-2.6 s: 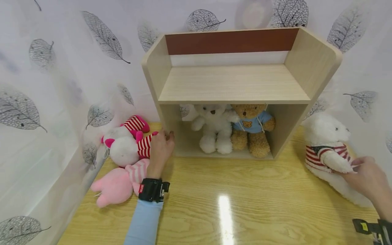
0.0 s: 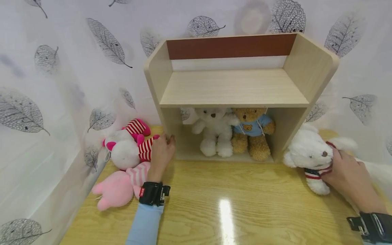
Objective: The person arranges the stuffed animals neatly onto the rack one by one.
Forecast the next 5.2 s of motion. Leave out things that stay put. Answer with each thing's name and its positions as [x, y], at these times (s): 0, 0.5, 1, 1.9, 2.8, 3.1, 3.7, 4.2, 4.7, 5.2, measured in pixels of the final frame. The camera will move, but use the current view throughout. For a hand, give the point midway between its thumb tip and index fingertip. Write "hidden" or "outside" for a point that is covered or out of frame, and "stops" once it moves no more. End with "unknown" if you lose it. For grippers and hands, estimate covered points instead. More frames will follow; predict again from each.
white teddy bear in striped sweater: [325, 162] [327, 167] [295, 164] [239, 157] [191, 142] [188, 137] [188, 133] stops
left hand: [172, 141] [172, 138] [170, 123] [167, 117] [167, 121] [168, 122] [167, 120] [168, 121] stops
right hand: [326, 160] [324, 168] unknown

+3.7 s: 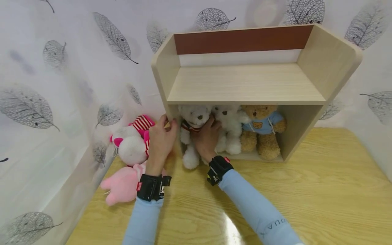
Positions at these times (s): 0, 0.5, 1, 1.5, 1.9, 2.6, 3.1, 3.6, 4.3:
right hand: [201, 122] [196, 145] [193, 155] [194, 148] [195, 143] [194, 135] [191, 139] [191, 134] [210, 140]

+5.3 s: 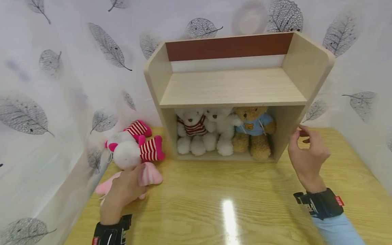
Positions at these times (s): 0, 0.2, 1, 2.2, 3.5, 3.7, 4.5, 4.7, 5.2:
pink hippo plush: [133, 182] [134, 183] [164, 184] [208, 163] [194, 169] [193, 172] stops
left hand: [146, 177] [148, 179] [182, 180] [204, 164] [186, 170] [187, 171] stops
right hand: [299, 128] [306, 124] [292, 125] [291, 123] [293, 127] [294, 126] [296, 117] [295, 120] [296, 121]

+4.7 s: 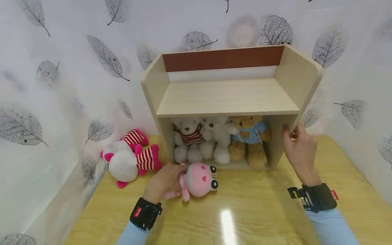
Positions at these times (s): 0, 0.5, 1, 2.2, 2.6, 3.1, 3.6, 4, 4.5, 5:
pink hippo plush: [190, 180] [189, 180] [219, 174] [267, 71] [263, 68] [269, 61] [272, 59] [267, 58] stops
left hand: [183, 182] [185, 182] [213, 178] [256, 85] [257, 85] [260, 79] [262, 79] [259, 72] [276, 87] [278, 90]

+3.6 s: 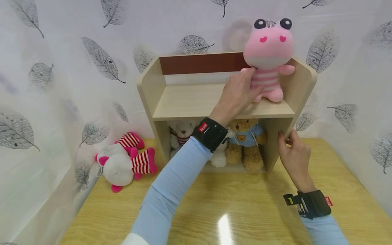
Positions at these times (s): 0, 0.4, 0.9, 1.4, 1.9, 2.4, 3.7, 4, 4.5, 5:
white and magenta striped panda plush: [127, 167] [127, 167] [127, 167] [127, 167] [127, 167] [127, 167] [127, 167] [129, 171] [136, 179] [180, 192]
left hand: [259, 82] [255, 75] [272, 90] [274, 93] [277, 98] [267, 154] [137, 164] [140, 170] [142, 180] [169, 187]

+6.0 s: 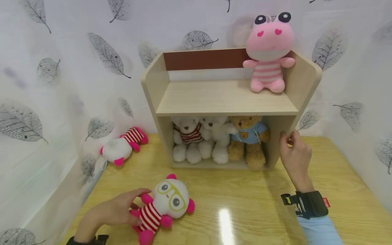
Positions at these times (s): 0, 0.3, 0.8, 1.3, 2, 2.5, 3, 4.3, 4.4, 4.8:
white and magenta striped panda plush: [162, 206] [172, 192] [173, 186] [174, 186] [175, 187] [202, 180] [221, 162] [227, 70] [224, 66] [226, 59]
left hand: [147, 205] [155, 186] [165, 185] [166, 184] [168, 186] [194, 182] [211, 167] [223, 81] [225, 80] [229, 72]

